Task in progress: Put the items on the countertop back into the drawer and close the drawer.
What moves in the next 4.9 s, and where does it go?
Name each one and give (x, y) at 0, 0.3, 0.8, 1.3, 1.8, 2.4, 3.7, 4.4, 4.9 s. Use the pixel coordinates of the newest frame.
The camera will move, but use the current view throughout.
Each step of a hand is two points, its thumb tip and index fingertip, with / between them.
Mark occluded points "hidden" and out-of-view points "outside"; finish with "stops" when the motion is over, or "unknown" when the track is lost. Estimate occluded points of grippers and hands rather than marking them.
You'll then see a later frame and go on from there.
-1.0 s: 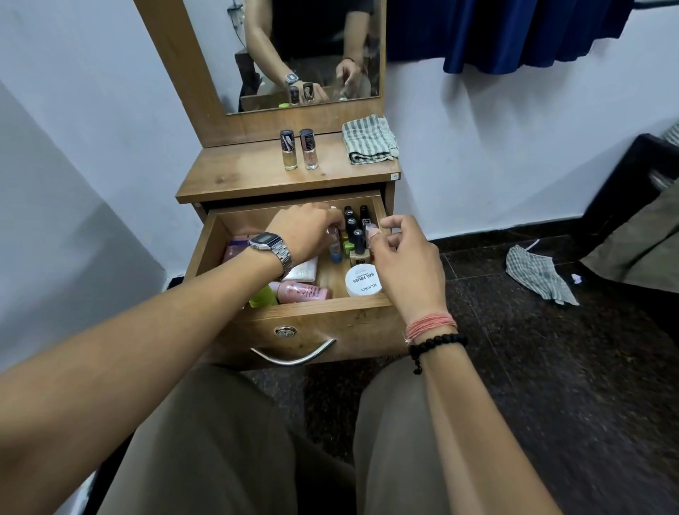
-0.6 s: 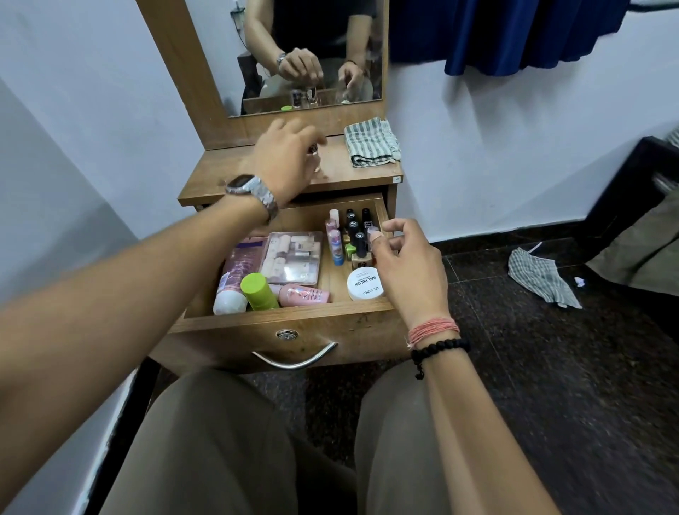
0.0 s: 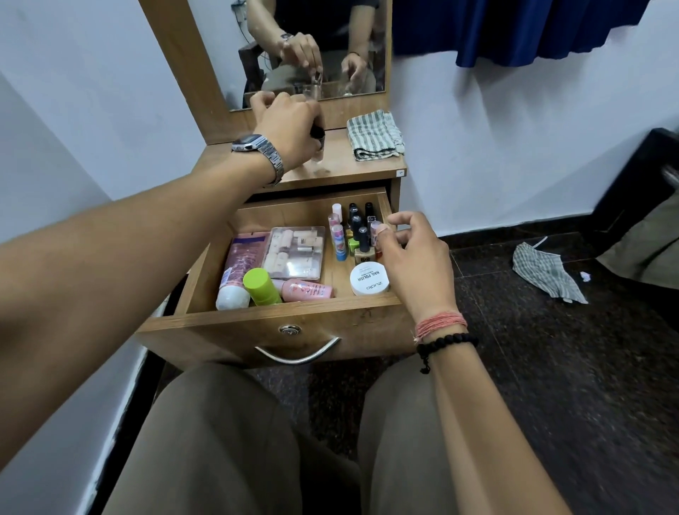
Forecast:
pinkish nail polish bottle with dark cap: (317, 142) (334, 202) (339, 258) stops
yellowish nail polish bottle with dark cap: (291, 144) (291, 144) (291, 144) (291, 144) (295, 151) (339, 235) (336, 284) (330, 278) (330, 278)
left hand: (317, 136)/(320, 122) (340, 182)/(338, 169) (333, 247)/(339, 239) (334, 180)/(329, 181) (291, 147)/(299, 131) (337, 227)/(348, 216) (328, 258)/(329, 256) (194, 323)/(204, 294) (193, 311)/(197, 268)
right hand: (383, 222)/(389, 219) (383, 221)/(389, 218) (384, 222)/(389, 219) (384, 222)/(388, 219) (384, 221)/(390, 218) (384, 221)/(389, 219) (377, 225)/(383, 224) (375, 344)/(372, 287) (373, 312)/(378, 266)

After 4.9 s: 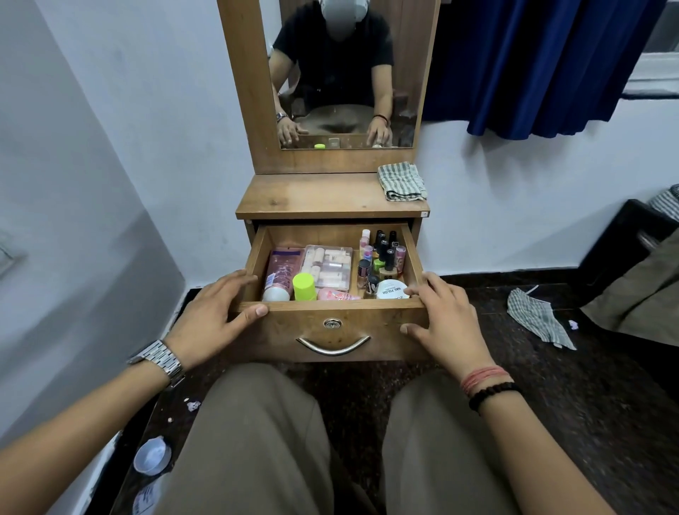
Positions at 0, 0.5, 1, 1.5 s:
wooden drawer with metal handle: (333, 313) (332, 280) (334, 252) (334, 242)
left hand: (263, 307)/(257, 275) (275, 269)/(263, 226) (283, 232)/(276, 202) (285, 220)/(276, 206)
right hand: (402, 326)/(407, 288) (403, 284)/(411, 232) (408, 242)/(393, 204) (405, 209)/(391, 204)

